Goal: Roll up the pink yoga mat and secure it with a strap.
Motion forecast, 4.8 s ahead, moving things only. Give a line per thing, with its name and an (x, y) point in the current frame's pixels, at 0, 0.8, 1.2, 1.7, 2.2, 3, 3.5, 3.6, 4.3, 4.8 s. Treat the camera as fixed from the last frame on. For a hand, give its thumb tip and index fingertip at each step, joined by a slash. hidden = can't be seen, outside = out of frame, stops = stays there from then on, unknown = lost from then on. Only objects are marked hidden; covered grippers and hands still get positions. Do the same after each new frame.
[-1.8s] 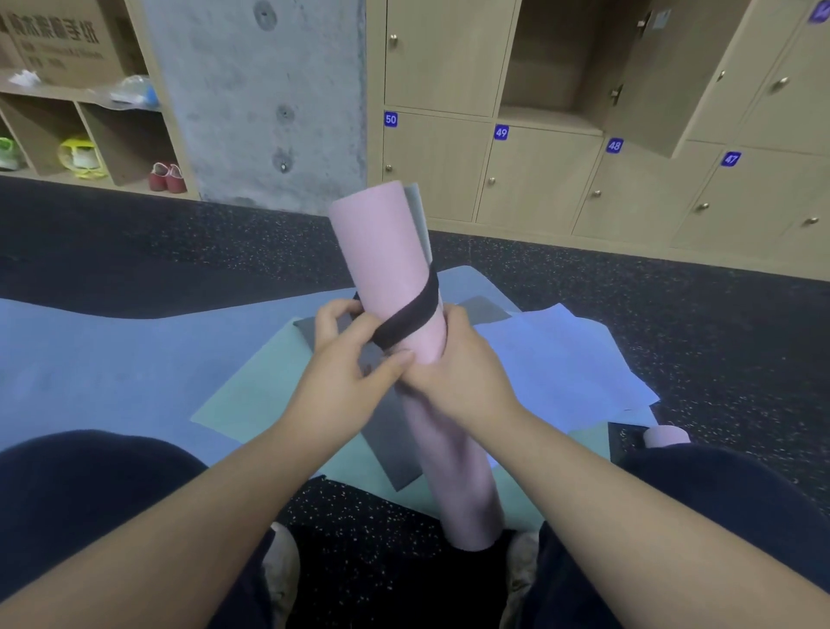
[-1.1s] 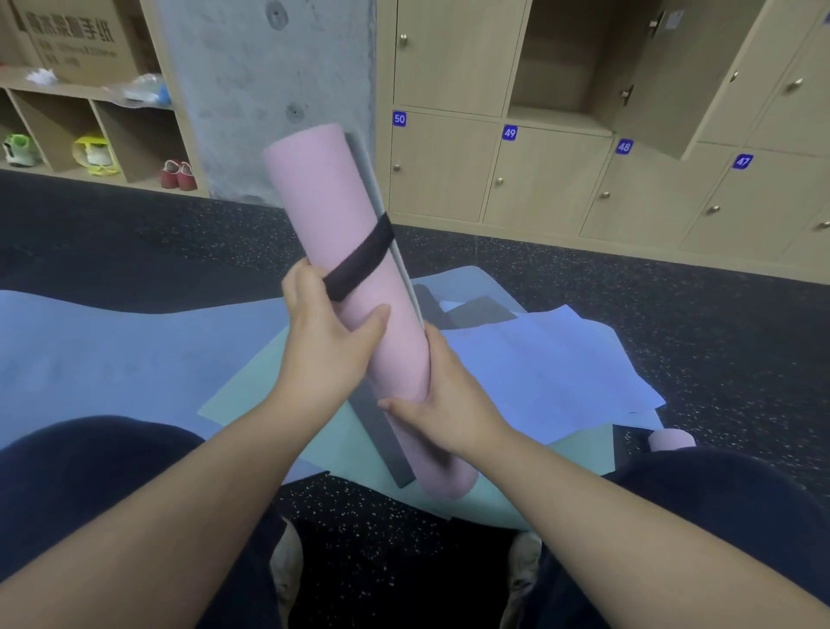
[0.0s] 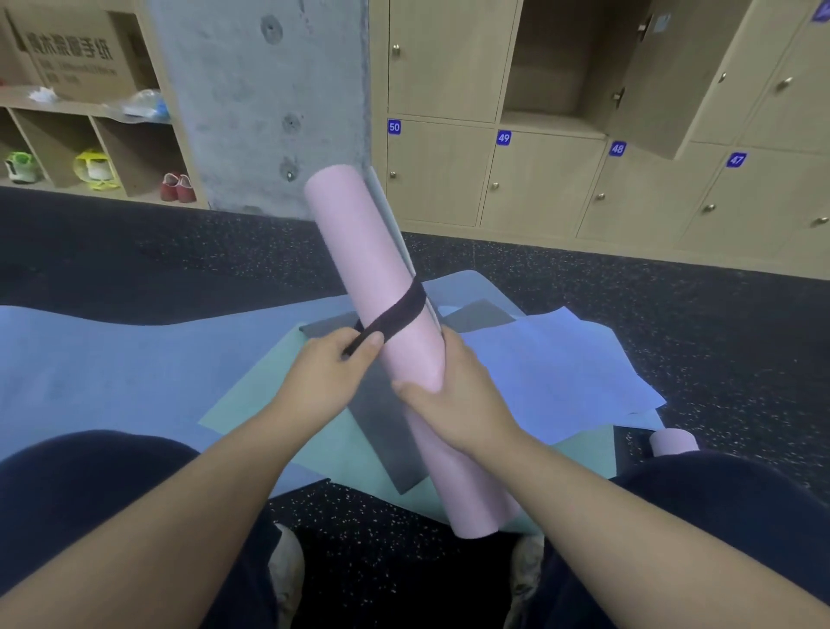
pink rolled yoga mat: (412, 353) (404, 335) (489, 256) (671, 383) (685, 520) (663, 543) (641, 530) (643, 532) (677, 534) (683, 522)
black elastic strap: (397, 315) (377, 314) (447, 229) (638, 341) (658, 481) (650, 509) (630, 502) (631, 501) (663, 496) (669, 491)
mauve rolled yoga mat: (673, 442) (673, 442) (673, 442) (673, 442) (673, 442) (673, 442) (673, 442) (673, 442) (762, 523) (730, 516)
purple rolled yoga mat: hidden hidden (799, 583) (799, 583) (799, 583) (799, 583) (799, 583) (799, 583) (812, 589) (796, 549)
left hand: (377, 331)/(369, 361) (380, 324)/(393, 297) (443, 286)/(439, 225) (686, 387)/(697, 335) (653, 497)/(661, 459) (636, 481)/(639, 472) (631, 477)/(631, 458) (633, 477)/(633, 458) (631, 482)/(631, 463) (642, 471)/(637, 442)
right hand: (398, 381)/(418, 342) (419, 381)/(435, 297) (520, 321)/(544, 224) (686, 441)/(768, 376) (699, 560)/(764, 534) (661, 551)/(703, 545) (637, 569)/(652, 521) (642, 592)/(653, 536) (689, 597)/(688, 544) (675, 549)/(695, 506)

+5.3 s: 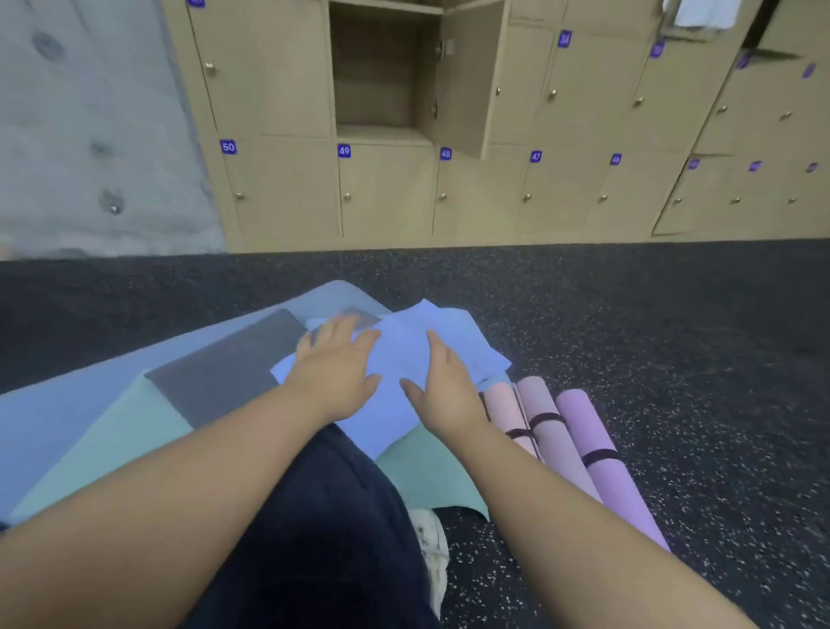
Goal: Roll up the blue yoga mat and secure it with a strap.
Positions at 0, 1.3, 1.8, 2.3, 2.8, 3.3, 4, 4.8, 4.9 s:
blue yoga mat with pink underside: (393, 367) (393, 367) (393, 367) (377, 375) (374, 362) (346, 332) (347, 251) (266, 282) (224, 276)
left hand: (378, 368)/(374, 323) (312, 454)/(304, 435) (329, 457)/(323, 445) (337, 446)/(333, 438) (337, 418)/(331, 396) (301, 366)/(311, 335) (222, 375)/(262, 344) (162, 356)/(192, 305) (134, 365)/(171, 309)
right hand: (402, 375)/(431, 327) (339, 430)/(338, 400) (362, 458)/(355, 428) (365, 457)/(360, 423) (368, 438)/(355, 403) (329, 375)/(309, 334) (277, 318)/(255, 285) (249, 316)/(251, 309) (230, 316)/(234, 306)

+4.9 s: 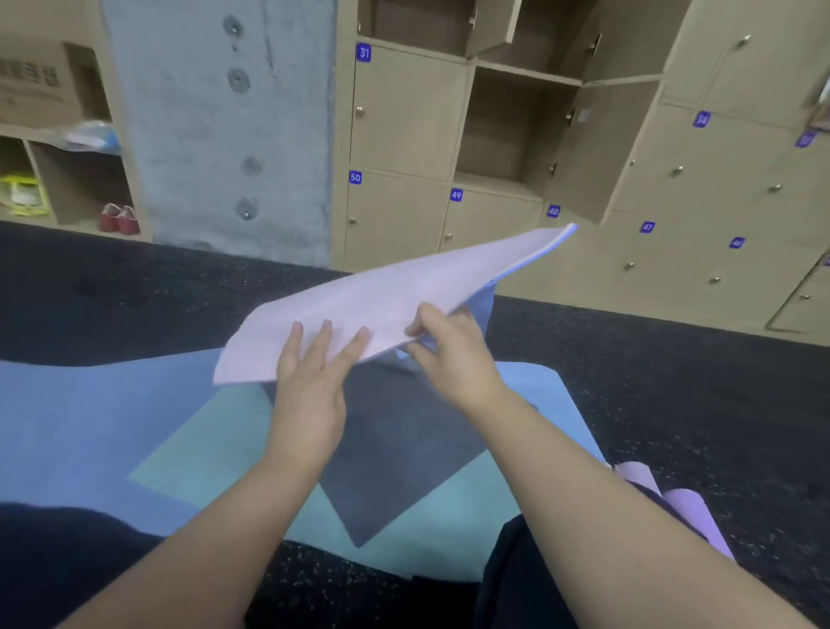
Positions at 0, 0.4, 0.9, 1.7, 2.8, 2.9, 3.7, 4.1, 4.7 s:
blue yoga mat with pink underside: (383, 301) (314, 372) (325, 421) (330, 426) stops
left hand: (317, 375)/(361, 329) (264, 481)/(309, 430) (302, 564)/(316, 523) (305, 527)/(305, 537) (306, 554)/(310, 530) (307, 550)/(308, 536) (311, 526)/(297, 524) (309, 511)/(291, 518) (337, 533)/(335, 502)
right hand: (413, 347)/(418, 338) (351, 452)/(353, 428) (355, 502)/(356, 487) (379, 527)/(376, 539) (373, 515)/(379, 521) (382, 513)/(378, 519) (377, 520)/(384, 509) (370, 513)/(386, 512) (367, 495)/(382, 486)

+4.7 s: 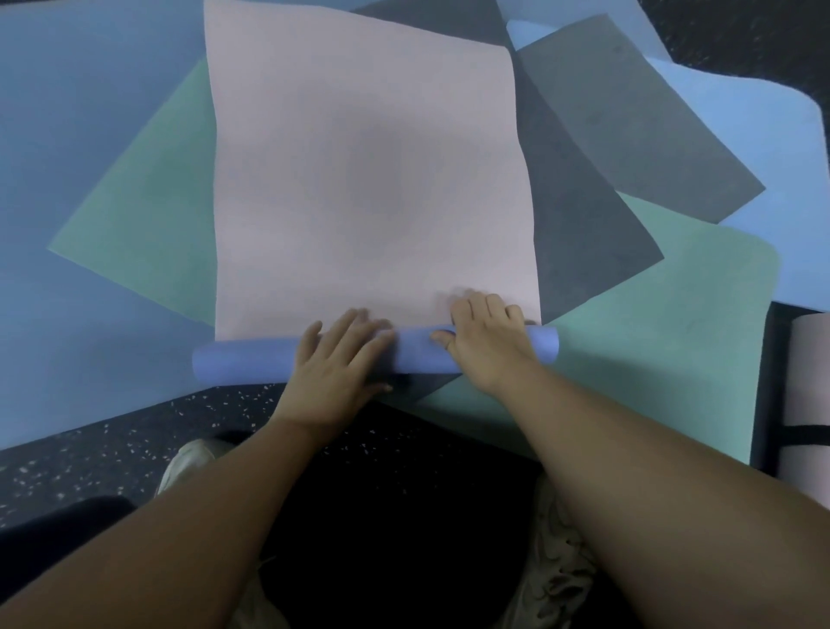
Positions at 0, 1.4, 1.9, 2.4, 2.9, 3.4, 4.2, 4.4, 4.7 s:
blue yoga mat with pink underside: (373, 208) (371, 200) (371, 190) (373, 179) (374, 176) (372, 164) (380, 207) (386, 241) (392, 304)
left hand: (384, 379)/(383, 330) (401, 332)/(391, 296) (383, 331)/(373, 284) (400, 314)/(377, 225) (408, 301)/(382, 215) (372, 271)/(370, 232) (354, 319)/(368, 264) (358, 363)/(376, 305) (366, 417)/(386, 363)
right hand: (436, 323)/(459, 304) (413, 339)/(444, 309) (411, 302)/(425, 267) (405, 267)/(431, 247) (413, 314)/(430, 264) (403, 281)/(421, 220) (412, 316)/(438, 274) (418, 360)/(443, 314) (422, 406)/(453, 375)

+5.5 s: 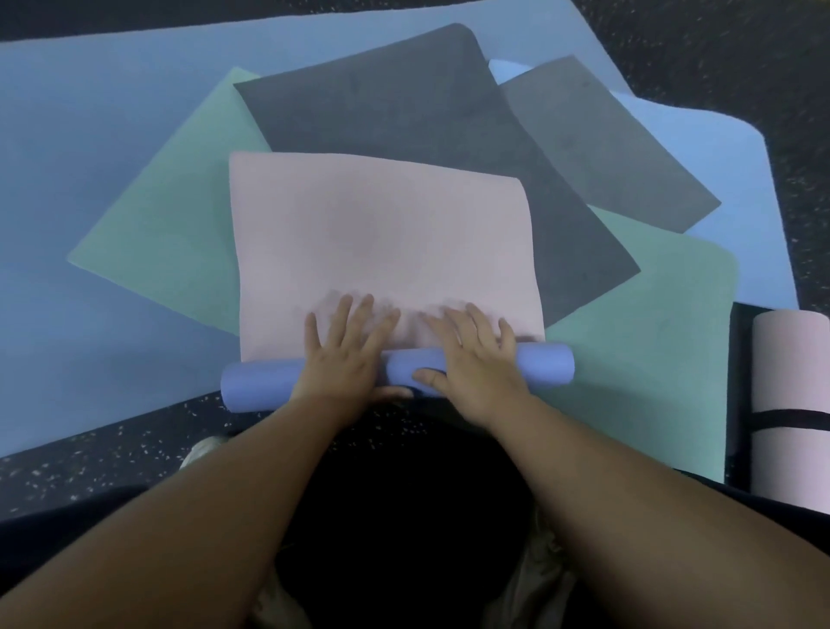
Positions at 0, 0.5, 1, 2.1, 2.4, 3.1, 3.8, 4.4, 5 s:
blue yoga mat with pink underside: (392, 298) (392, 295) (393, 289) (391, 266) (391, 256) (393, 254) (392, 249) (390, 259) (397, 359)
left hand: (414, 382)/(383, 326) (408, 392)/(388, 311) (398, 374)/(390, 292) (394, 323)/(382, 280) (403, 317)/(382, 232) (372, 322)/(368, 254) (395, 302)/(384, 219) (372, 310)/(366, 262) (373, 432)/(376, 368)
right hand: (414, 364)/(428, 305) (412, 328)/(436, 281) (429, 351)/(444, 321) (423, 331)/(422, 258) (408, 315)/(412, 227) (425, 300)/(427, 243) (409, 299)/(421, 223) (425, 304)/(436, 256) (432, 414)/(443, 357)

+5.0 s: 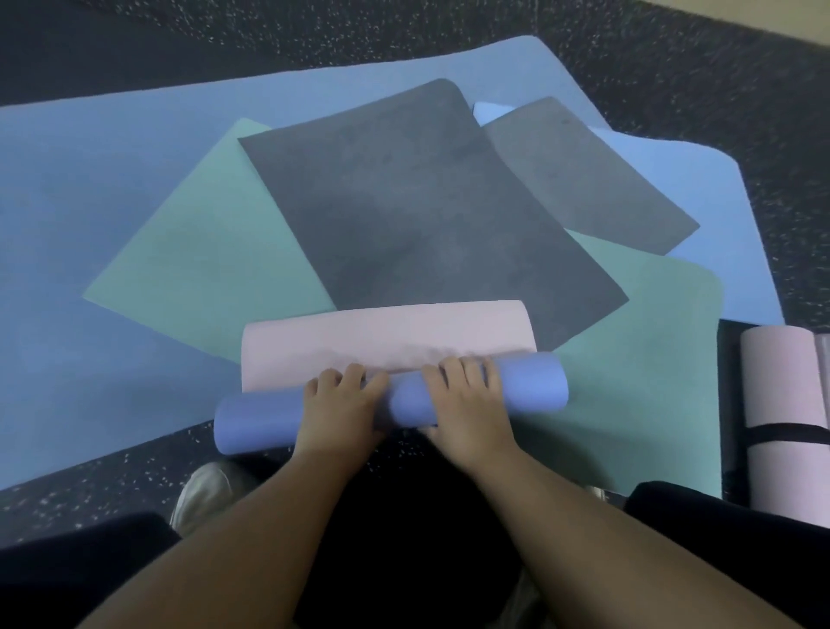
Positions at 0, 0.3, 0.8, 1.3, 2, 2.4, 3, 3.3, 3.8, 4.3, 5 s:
blue yoga mat with pink underside: (393, 383) (390, 368) (385, 352) (387, 334) (396, 321) (476, 350) (493, 372) (492, 373) (480, 367) (330, 506) outside
black elastic strap: hidden hidden hidden hidden hidden hidden hidden hidden (322, 439) (180, 618) outside
left hand: (370, 455)/(372, 391) (401, 398)/(386, 346) (377, 364)/(360, 327) (341, 389)/(340, 313) (299, 363)/(314, 291) (369, 418)/(382, 341) (366, 556)/(403, 495) (363, 522)/(369, 506) (339, 435)/(286, 368) unknown
right hand: (428, 435)/(437, 379) (423, 437)/(433, 364) (412, 394)/(414, 306) (410, 365)/(407, 281) (397, 343)/(376, 309) (425, 413)/(415, 353) (441, 408)/(426, 340) (444, 405)/(428, 339) (436, 406)/(426, 321) (309, 496)/(311, 383) outside/(406, 494)

